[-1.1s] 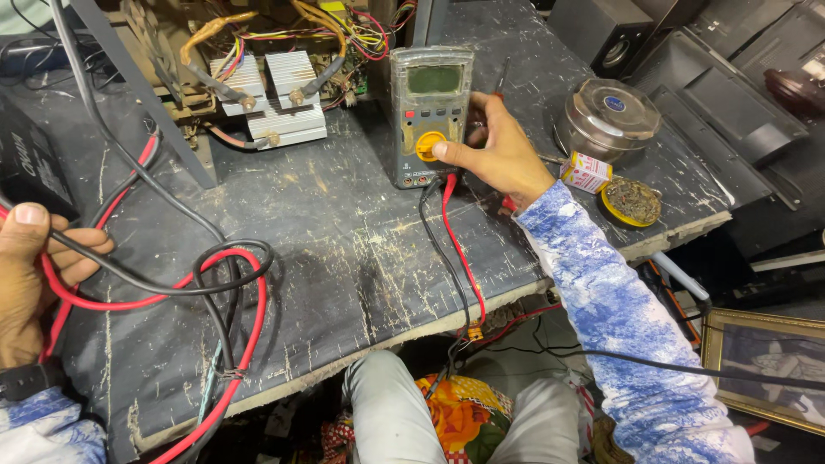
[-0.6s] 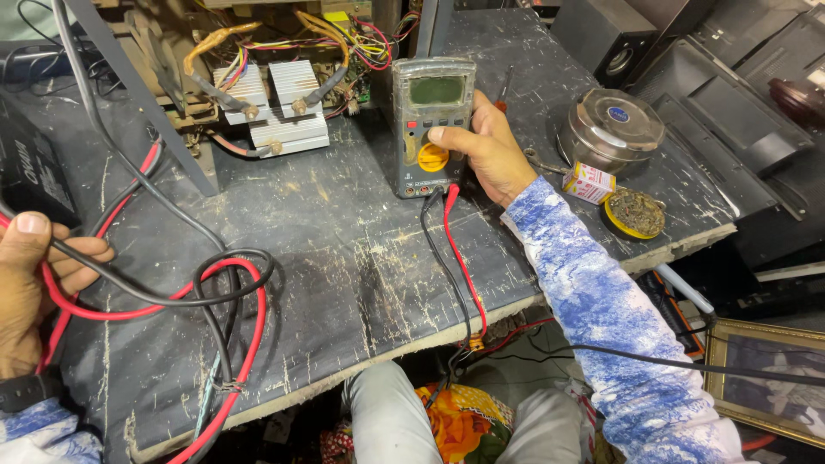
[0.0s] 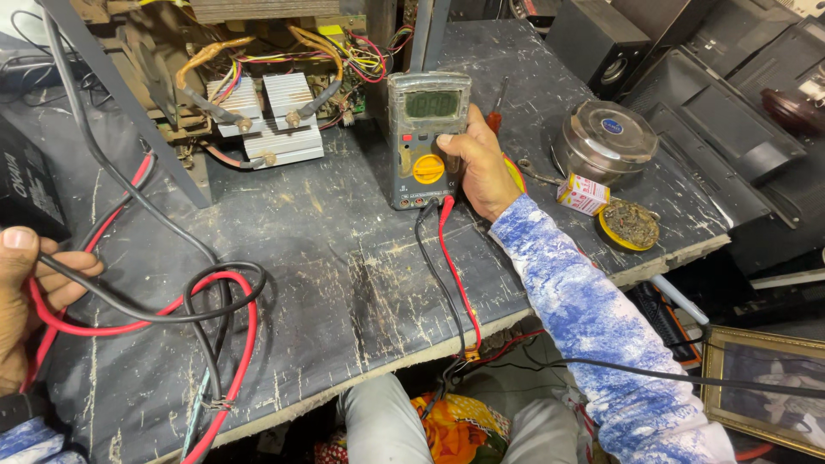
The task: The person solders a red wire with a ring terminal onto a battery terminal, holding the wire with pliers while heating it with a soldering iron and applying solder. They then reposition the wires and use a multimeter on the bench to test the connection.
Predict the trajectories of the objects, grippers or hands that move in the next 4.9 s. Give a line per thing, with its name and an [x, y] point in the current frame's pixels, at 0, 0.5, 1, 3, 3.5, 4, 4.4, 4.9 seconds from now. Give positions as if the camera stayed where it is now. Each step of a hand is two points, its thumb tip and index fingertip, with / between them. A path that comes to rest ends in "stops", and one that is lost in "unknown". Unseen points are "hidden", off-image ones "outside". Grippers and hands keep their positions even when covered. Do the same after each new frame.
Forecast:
thick red and black cables: [155, 318] [155, 323] [155, 325] hidden hidden [192, 287] [197, 285] [211, 274]
grey multimeter with yellow dial: [428, 140] [427, 141] [428, 141] hidden hidden [410, 170] stops
grey test probe with black lead: [432, 403] [432, 403] [432, 403] [432, 403] [432, 403] [420, 390] [420, 394] outside
right hand: [445, 139]/[437, 105] [440, 137]/[435, 105] [442, 139]/[437, 105] [453, 429]/[459, 404] [452, 396]/[457, 393] [424, 370]/[437, 386] [417, 374]/[432, 381] [493, 429]/[471, 417]

